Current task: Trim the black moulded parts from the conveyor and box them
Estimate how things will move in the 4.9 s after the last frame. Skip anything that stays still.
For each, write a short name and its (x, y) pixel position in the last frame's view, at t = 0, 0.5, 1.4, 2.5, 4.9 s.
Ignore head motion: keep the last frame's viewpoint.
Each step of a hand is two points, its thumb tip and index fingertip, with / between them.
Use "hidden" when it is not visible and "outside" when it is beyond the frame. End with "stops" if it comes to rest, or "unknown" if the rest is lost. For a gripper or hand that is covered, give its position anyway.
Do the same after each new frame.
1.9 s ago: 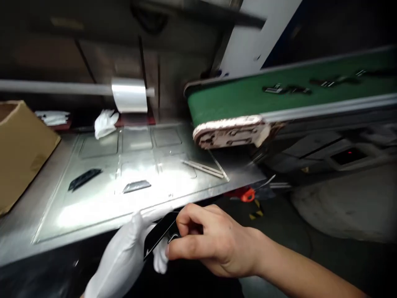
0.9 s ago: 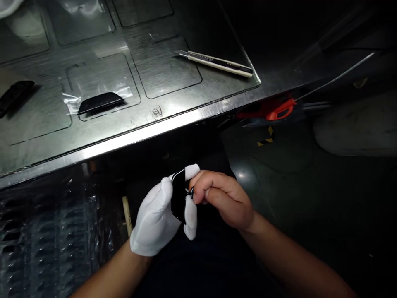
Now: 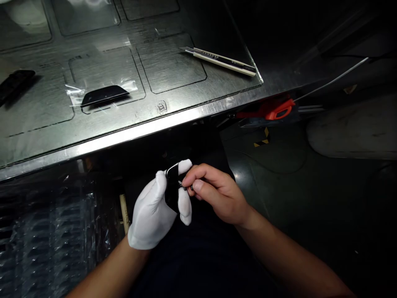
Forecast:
black moulded plastic part: (172, 187) (170, 183) (175, 182) (179, 184) hidden
small black plastic sprue: (189, 187) (188, 182) (187, 174) hidden hidden
left hand: (159, 170)/(190, 163) (153, 163)/(193, 168) (157, 171)/(196, 179) (187, 202)/(196, 173) unknown
right hand: (191, 182)/(182, 185) (188, 187)/(179, 185) (193, 180)/(190, 180) (187, 185)/(186, 184) unknown

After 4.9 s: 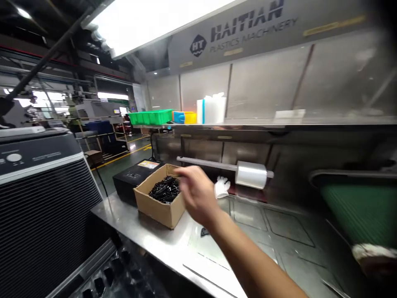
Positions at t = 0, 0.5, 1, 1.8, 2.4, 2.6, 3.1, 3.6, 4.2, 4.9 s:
white utility knife: (336, 291) (336, 291) outside outside outside outside outside outside outside outside
right hand: (169, 187)/(167, 177) outside outside outside outside outside outside outside outside outside

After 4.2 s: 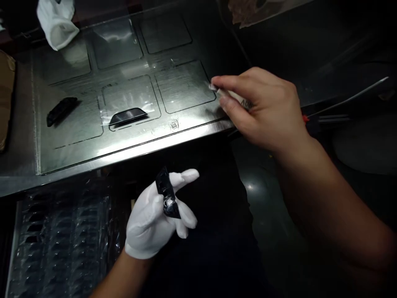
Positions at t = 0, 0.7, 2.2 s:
black moulded plastic part: (167, 193) (174, 192) (150, 196)
white utility knife: (234, 99) (193, 174) (188, 197)
left hand: (162, 194)/(182, 175) (178, 193)/(187, 174) (151, 197)/(155, 180)
right hand: (224, 102)/(213, 85) (199, 177)/(185, 167) (203, 199)/(197, 199)

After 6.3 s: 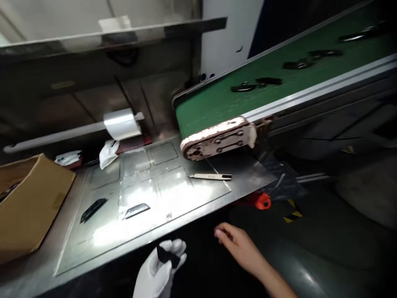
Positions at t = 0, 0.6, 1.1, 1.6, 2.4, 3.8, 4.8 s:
black moulded plastic part: hidden (135, 257) (131, 193) stops
black moulded plastic part: (136, 211) (136, 211) (136, 211) (136, 211) (136, 211) (108, 239) outside
white utility knife: (211, 176) (211, 176) (211, 176) (208, 175) (148, 193) (198, 172) hidden
right hand: (218, 227)/(216, 232) (147, 259)/(145, 262) (138, 188)/(144, 189) (193, 175)/(191, 170) (141, 195)/(136, 191) (202, 171)/(196, 169) unknown

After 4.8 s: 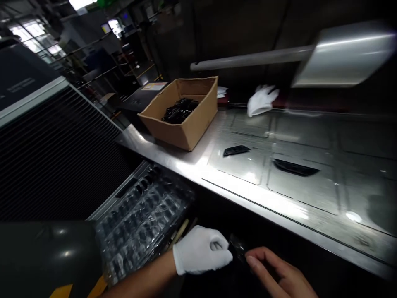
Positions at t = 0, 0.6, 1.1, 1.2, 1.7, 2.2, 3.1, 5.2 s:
black moulded plastic part: (295, 168) (295, 168) (295, 168) (295, 168) (300, 172) (287, 165) (293, 158) (380, 234)
black moulded plastic part: (217, 246) (132, 195) hidden hidden hidden hidden hidden hidden
clear film scrap: hidden hidden hidden hidden (272, 251) (273, 254) (275, 258) hidden
left hand: (227, 256)/(222, 256) (138, 190)/(135, 193) unknown

